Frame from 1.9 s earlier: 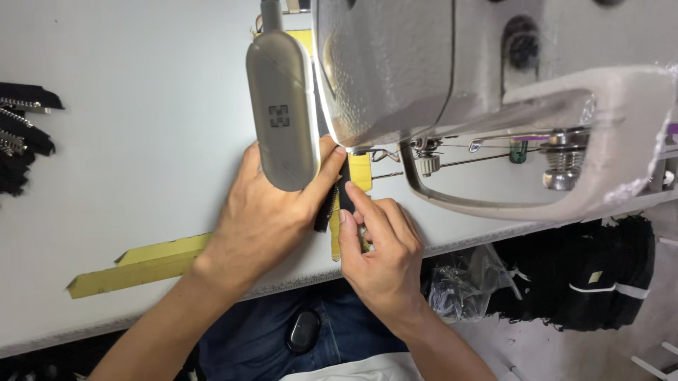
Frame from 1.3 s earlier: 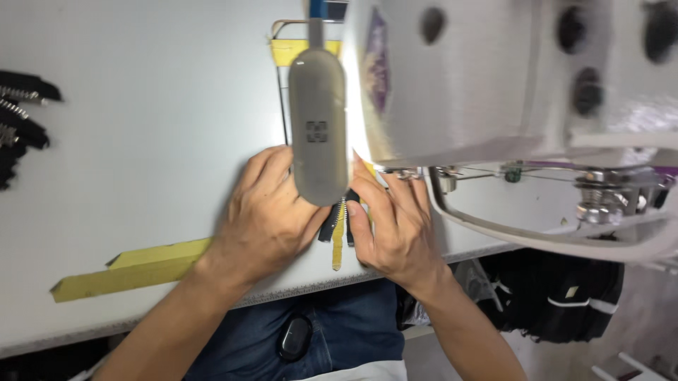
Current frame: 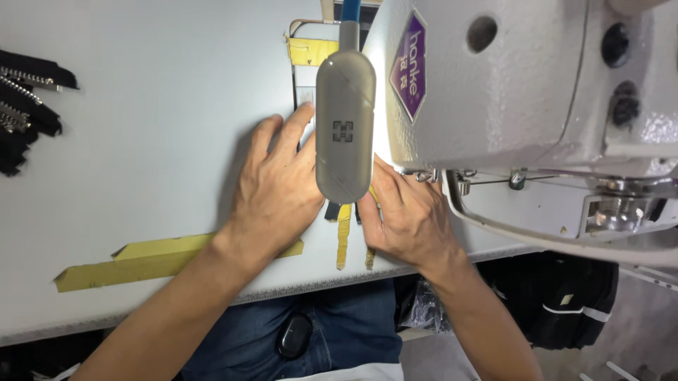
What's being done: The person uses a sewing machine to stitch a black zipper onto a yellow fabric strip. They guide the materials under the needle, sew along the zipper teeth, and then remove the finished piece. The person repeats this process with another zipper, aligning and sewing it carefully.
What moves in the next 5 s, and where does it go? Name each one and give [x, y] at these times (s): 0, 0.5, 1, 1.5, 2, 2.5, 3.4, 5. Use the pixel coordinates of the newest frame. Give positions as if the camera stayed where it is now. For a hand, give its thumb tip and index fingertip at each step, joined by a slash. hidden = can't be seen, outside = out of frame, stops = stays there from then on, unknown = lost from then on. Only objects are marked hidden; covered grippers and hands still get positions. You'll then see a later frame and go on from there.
black zipper with metal teeth: [334, 212] [335, 205] [336, 205] [337, 199] [336, 192] [363, 188] [364, 159] [345, 164]
left hand: [313, 152]/[334, 144] [345, 163]/[334, 158] [335, 159]/[335, 159] [341, 157]/[341, 149] [341, 156]/[334, 135] [332, 158]/[328, 145] [336, 110]/[322, 105] unknown
right hand: [365, 184]/[366, 160] [365, 184]/[369, 154] [367, 186]/[366, 160] [361, 182]/[364, 149] [362, 183]/[378, 147] [357, 193]/[370, 168] [361, 204]/[361, 181] [346, 217]/[350, 193]

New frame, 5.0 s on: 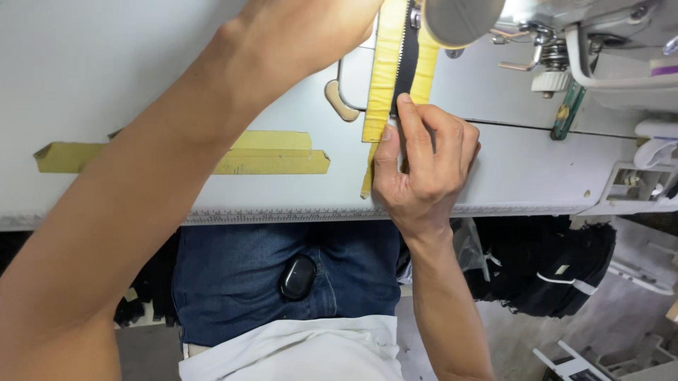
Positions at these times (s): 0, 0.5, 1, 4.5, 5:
black zipper with metal teeth: [406, 58] [416, 77] [427, 62] [405, 84] [407, 87]
right hand: [394, 126]/[403, 99] [406, 126]/[411, 103] [417, 123]/[421, 105] [415, 103]/[410, 67] [418, 100]/[413, 68]

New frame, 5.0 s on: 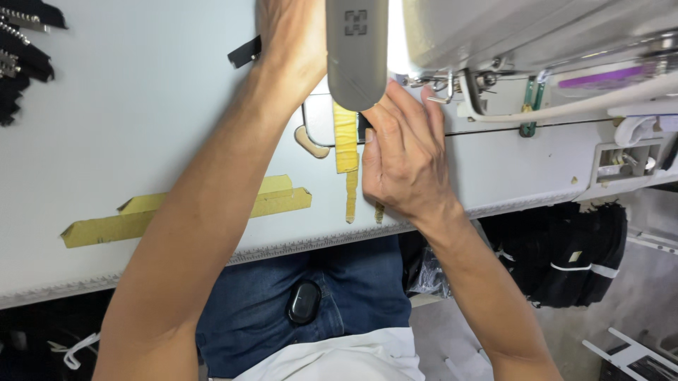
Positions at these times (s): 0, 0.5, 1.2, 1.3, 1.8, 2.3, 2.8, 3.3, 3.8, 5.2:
black zipper with metal teeth: [362, 123] [363, 119] [374, 93] [376, 96] [289, 27] [283, 26] [280, 31] [287, 22] [301, 3] outside
right hand: [374, 132]/[364, 106] [396, 135]/[402, 95] [378, 154]/[367, 123] [384, 152]/[369, 123] [398, 150]/[371, 125] [389, 151]/[363, 127] [388, 154]/[358, 123] [397, 167]/[368, 139] [403, 163]/[372, 137] [382, 136]/[365, 117]

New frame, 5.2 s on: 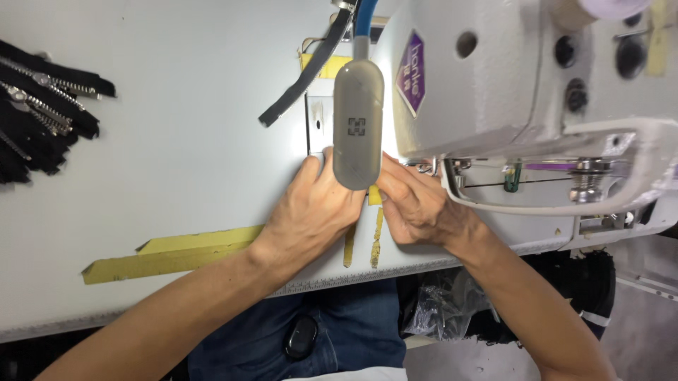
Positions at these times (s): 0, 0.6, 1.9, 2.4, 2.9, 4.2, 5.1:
black zipper with metal teeth: [320, 59] [324, 34] [286, 45] [252, 245] [252, 235] [291, 225] [339, 200]
left hand: [347, 178]/[344, 182] [344, 172]/[342, 173] [233, 67]/[247, 67] [189, 255]/[198, 228] [256, 228]/[229, 179] [293, 247]/[271, 213] outside
right hand: [379, 189]/[365, 172] [382, 177]/[365, 153] unknown

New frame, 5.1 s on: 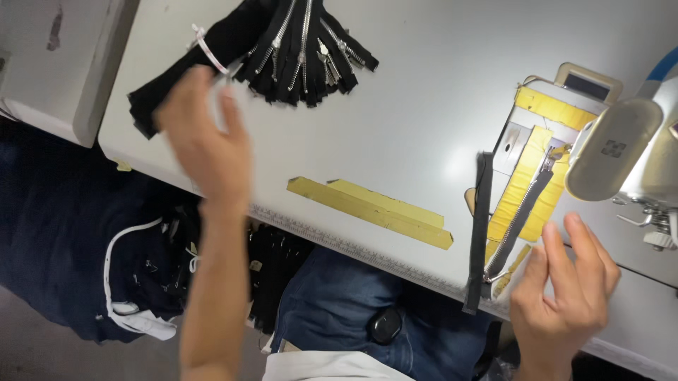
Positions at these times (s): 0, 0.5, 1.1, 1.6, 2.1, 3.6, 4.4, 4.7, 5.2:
black fabric strip: hidden [191, 71] [443, 304] [424, 217] [390, 228] [384, 221] [391, 223] stops
left hand: [239, 97]/[214, 74] [172, 72]/[170, 62] [398, 302]/[417, 305] [362, 214]/[403, 203] [346, 221]/[346, 209] [326, 205]/[321, 205] [334, 218]/[349, 213] [359, 242]/[375, 224] [359, 242]/[379, 222]
right hand: [544, 244]/[548, 229] [531, 282]/[533, 270] [425, 308]/[427, 268] [483, 241]/[469, 230] [457, 251]/[451, 243] [455, 233]/[464, 242] [461, 244]/[445, 228] [443, 260]/[428, 237] [429, 260]/[409, 229]

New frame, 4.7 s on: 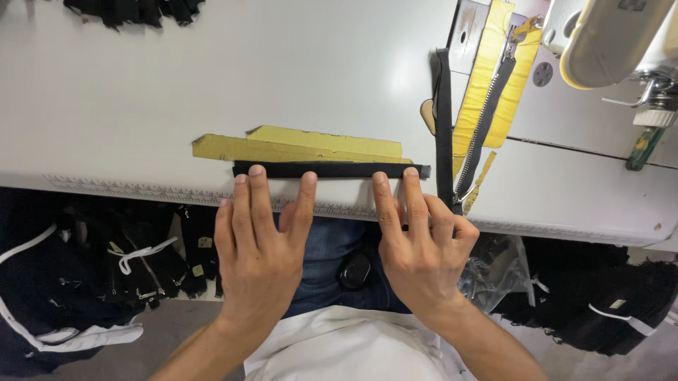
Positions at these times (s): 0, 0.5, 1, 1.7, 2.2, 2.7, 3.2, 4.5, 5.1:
left hand: [297, 201]/[310, 175] [297, 201]/[314, 172] [292, 204]/[327, 175] [286, 194]/[302, 167] [261, 192]/[278, 166] [253, 191]/[272, 161] [253, 195]/[266, 163] [279, 206]/[324, 182] [276, 199]/[323, 176]
right hand: [399, 196]/[378, 175] [383, 202]/[353, 171] [380, 205]/[337, 173] [417, 201]/[393, 177] [417, 197]/[400, 175] [416, 199]/[400, 175] [414, 197]/[400, 175] [404, 200]/[356, 173] [393, 195]/[338, 171]

